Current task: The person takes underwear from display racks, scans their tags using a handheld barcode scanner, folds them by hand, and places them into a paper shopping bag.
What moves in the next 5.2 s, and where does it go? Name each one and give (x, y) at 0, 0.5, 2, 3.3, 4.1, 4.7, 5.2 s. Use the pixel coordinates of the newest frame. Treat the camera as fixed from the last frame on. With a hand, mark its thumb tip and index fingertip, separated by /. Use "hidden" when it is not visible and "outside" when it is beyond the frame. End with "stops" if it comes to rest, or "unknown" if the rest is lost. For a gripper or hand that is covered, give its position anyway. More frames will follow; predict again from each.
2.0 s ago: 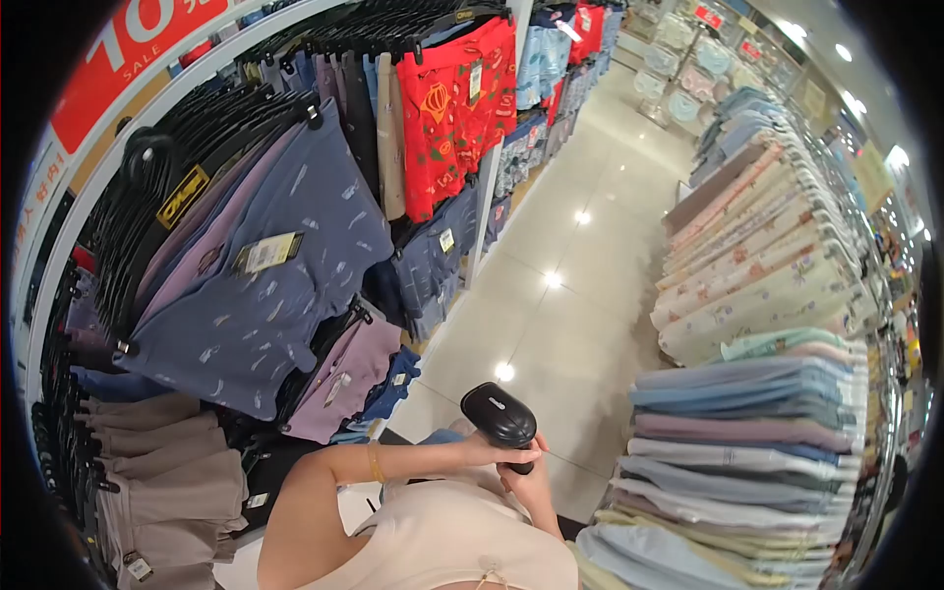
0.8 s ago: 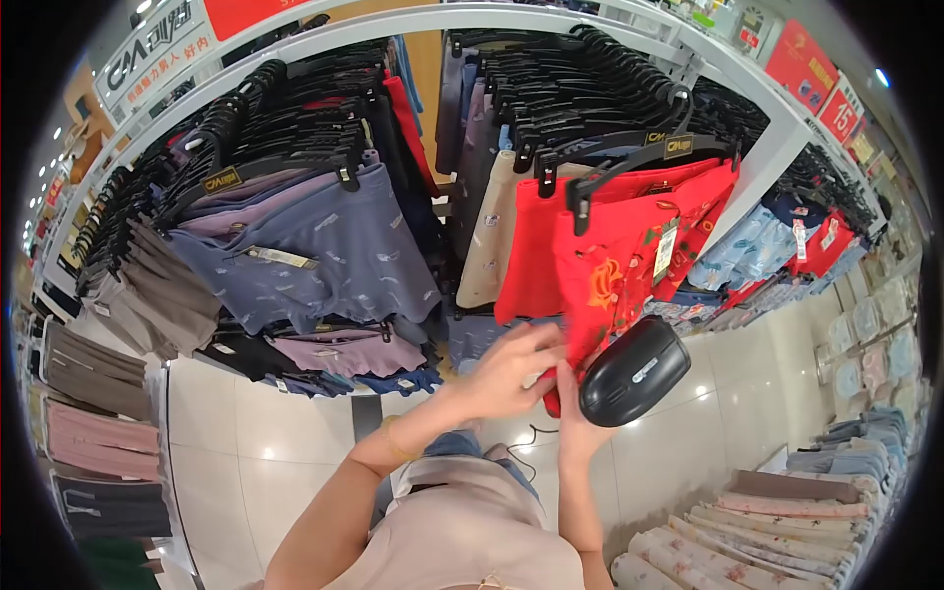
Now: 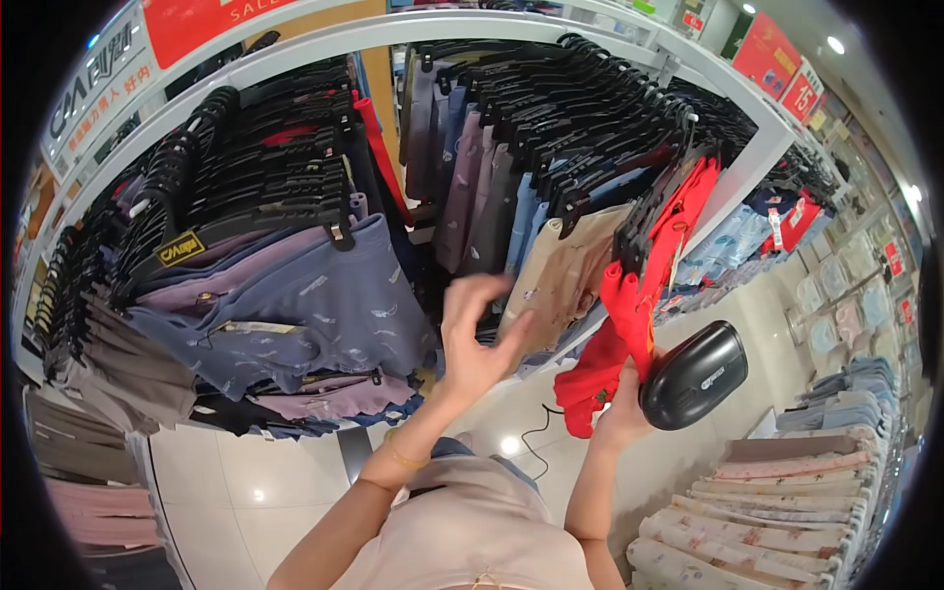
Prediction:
black handheld barcode scanner: (692, 378) (683, 382) (760, 328) (816, 227) (804, 224) (811, 279) (801, 368)
red boxer briefs with gold festive print: (656, 280) (655, 293) (607, 266) stops
red boxer briefs with gold festive print: (608, 347) (618, 307) hidden hidden hidden hidden hidden
beige boxer briefs: (561, 280) (584, 337) hidden hidden hidden hidden hidden
left hand: (522, 313)/(510, 306) (535, 311)/(530, 293) (771, 336)/(766, 339) (809, 249)/(808, 244) (809, 245)/(807, 243) (816, 279)/(812, 268) (800, 350)/(801, 354)
right hand: (632, 358)/(650, 350) (610, 361)/(646, 344) (753, 364)/(752, 356) (810, 234)/(811, 226) (804, 236)/(805, 228) (814, 292)/(806, 271) (797, 335)/(794, 335)

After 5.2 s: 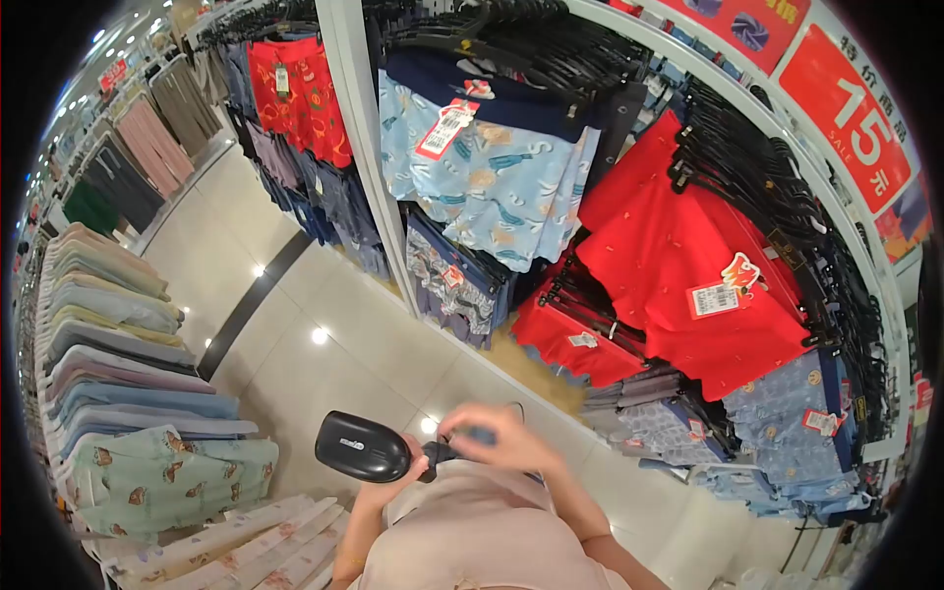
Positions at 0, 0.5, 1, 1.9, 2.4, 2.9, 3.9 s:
black handheld barcode scanner: (366, 448) (311, 364) (347, 135) (308, 107) (315, 105) (290, 113) (394, 173)
light blue patterned boxer briefs with navy waistband: (484, 170) (490, 172) (491, 181) (436, 155) (378, 163) (352, 192) (410, 299)
black plastic clip hanger: (494, 66) (494, 66) (494, 66) (428, 42) (448, 49) (444, 61) (486, 407)
left hand: (428, 460)/(413, 458) (364, 375)/(348, 359) (384, 158)/(386, 122) (322, 134)/(318, 126) (327, 132)/(325, 123) (299, 144)/(302, 135) (384, 205)/(387, 202)
right hand: (460, 442)/(451, 429) (524, 208)/(538, 201) (620, 115)/(620, 123) (392, 45)/(389, 21) (349, 54)/(357, 51) (337, 56)/(350, 42) (427, 322)/(433, 322)

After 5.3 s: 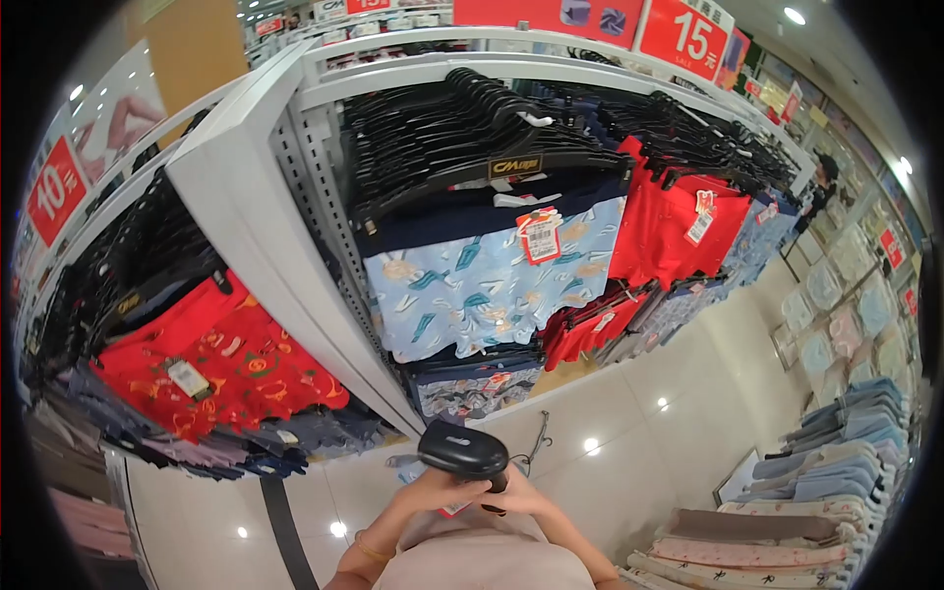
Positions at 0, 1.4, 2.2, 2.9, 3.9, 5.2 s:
black handheld barcode scanner: (465, 451) outside outside outside hidden hidden
light blue patterned boxer briefs with navy waistband: (428, 479) outside outside outside outside hidden
left hand: (486, 488)/(490, 459) outside outside outside outside unknown
right hand: (471, 498)/(467, 478) outside outside outside outside unknown

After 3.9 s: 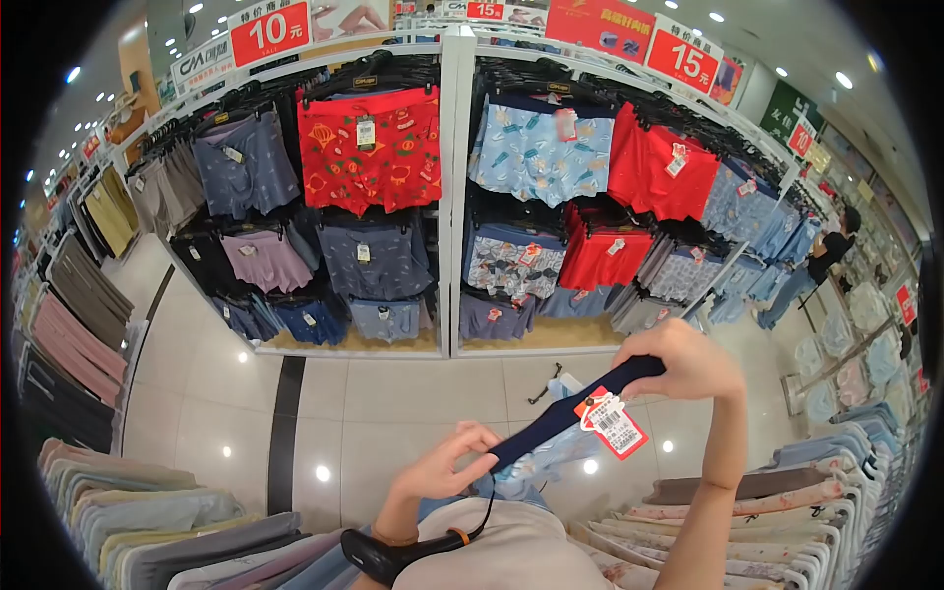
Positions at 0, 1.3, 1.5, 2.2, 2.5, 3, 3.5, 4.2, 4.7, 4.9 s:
black handheld barcode scanner: (381, 556) (368, 551) (364, 549) (349, 545) (352, 544) (345, 538) (369, 534) (399, 521) (455, 489) (474, 472)
light blue patterned boxer briefs with navy waistband: (558, 432) (562, 443) (554, 447) (515, 450) (523, 410) (552, 396) (549, 426) (489, 422) (587, 327) (607, 311)
left hand: (496, 461)/(494, 453) (425, 493)/(430, 482) (415, 488)/(417, 477) (362, 454)/(383, 446) (338, 434)/(343, 413) (367, 466)/(358, 465) (436, 396)/(438, 386) (495, 386)/(486, 362) (496, 346)/(466, 326) (494, 333)/(507, 327)
right hand: (634, 391)/(623, 368) (712, 361)/(672, 350) (700, 369)/(661, 361) (685, 392)/(673, 381) (704, 262)/(716, 291) (758, 220)/(780, 257) (694, 486)/(701, 439) (510, 410)/(493, 388) (657, 281)/(636, 273) (663, 266)/(658, 258)

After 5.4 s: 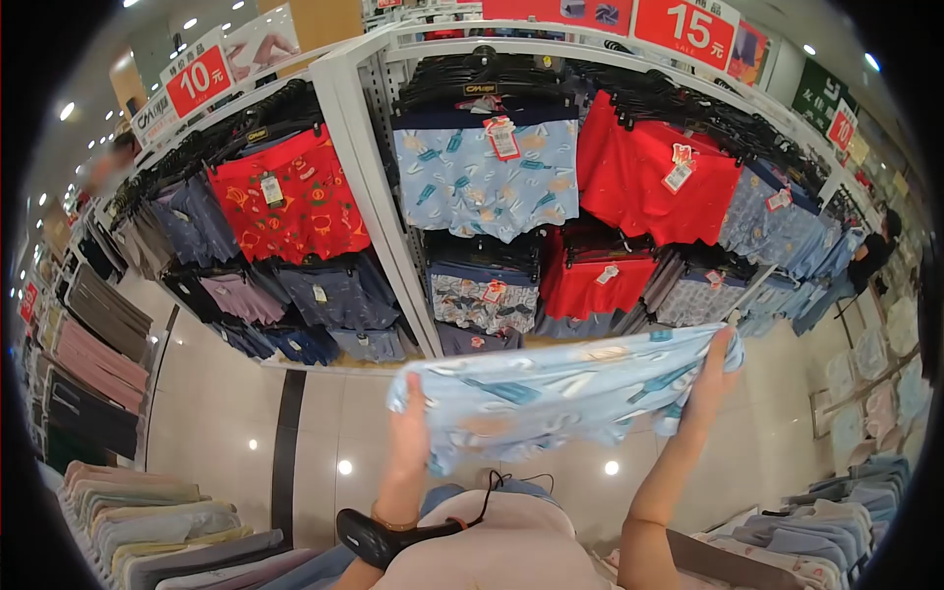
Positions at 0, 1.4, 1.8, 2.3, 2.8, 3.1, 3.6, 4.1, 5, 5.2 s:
black handheld barcode scanner: (378, 538) (371, 454) (361, 391) (354, 384) (465, 414) (591, 444) (738, 374) (794, 306) (844, 337) (852, 325)
light blue patterned boxer briefs with navy waistband: (561, 391) (584, 334) (542, 317) (523, 394) (699, 388) (775, 415) (786, 379) (821, 302) (858, 314) (858, 308)
left hand: (411, 370)/(433, 369) (504, 367)/(501, 336) (530, 351)/(530, 325) (525, 371)/(525, 359) (595, 336)/(600, 315) (698, 385)/(703, 372) (791, 357)/(795, 364) (810, 277)/(821, 288) (847, 316)/(846, 311) (849, 298)/(847, 294)
right hand: (721, 327)/(708, 329) (646, 286)/(643, 275) (554, 300)/(540, 292) (519, 392)/(525, 375) (812, 435)/(823, 424) (840, 418)/(847, 411) (807, 380)/(814, 370) (821, 335)/(821, 324) (864, 309)/(860, 307) (865, 307)/(861, 305)

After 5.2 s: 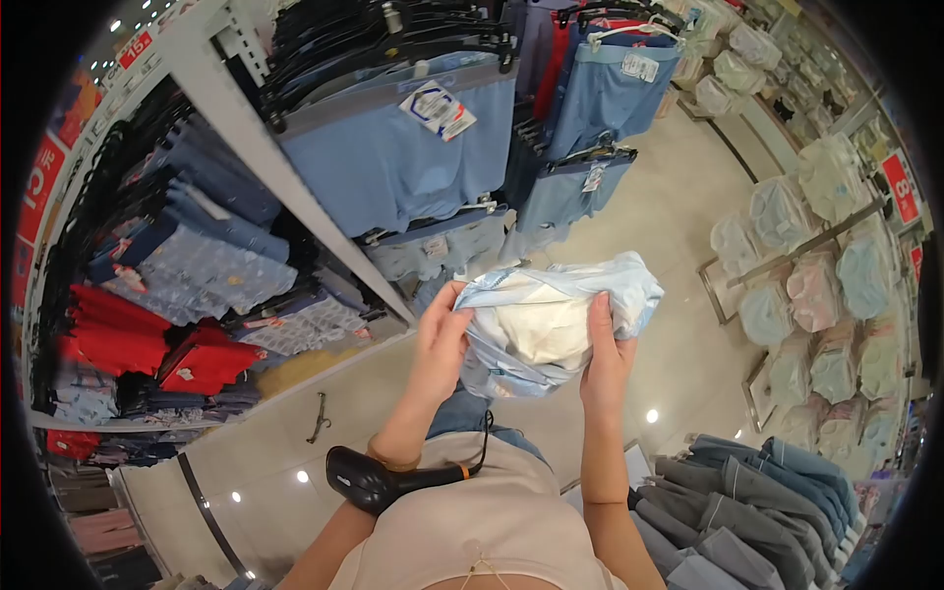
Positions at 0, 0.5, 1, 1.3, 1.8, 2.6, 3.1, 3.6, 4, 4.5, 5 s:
black handheld barcode scanner: (370, 481) (533, 243) (648, 201) (712, 209) (775, 282) (803, 289) (785, 184) (727, 113) (695, 89) (660, 31) (629, 8)
light blue patterned boxer briefs with navy waistband: (549, 322) (635, 166) (650, 144) (681, 144) (704, 197) (746, 218) (723, 121) (685, 67) (643, 46) outside outside
left hand: (474, 310)/(481, 288) (624, 165)/(623, 156) (627, 119)/(632, 114) (677, 133)/(658, 121) (703, 192)/(688, 174) (745, 224)/(735, 214) (728, 130)/(721, 119) (685, 61)/(678, 44) (643, 38)/(633, 27) (622, 1)/outside outside
right hand: (604, 299)/(598, 280) (657, 148)/(648, 144) (664, 162)/(637, 142) (693, 141)/(677, 131) (716, 206)/(712, 197) (738, 203)/(744, 197) (710, 99)/(714, 95) (673, 62)/(674, 54) (644, 47)/(637, 40) outside outside

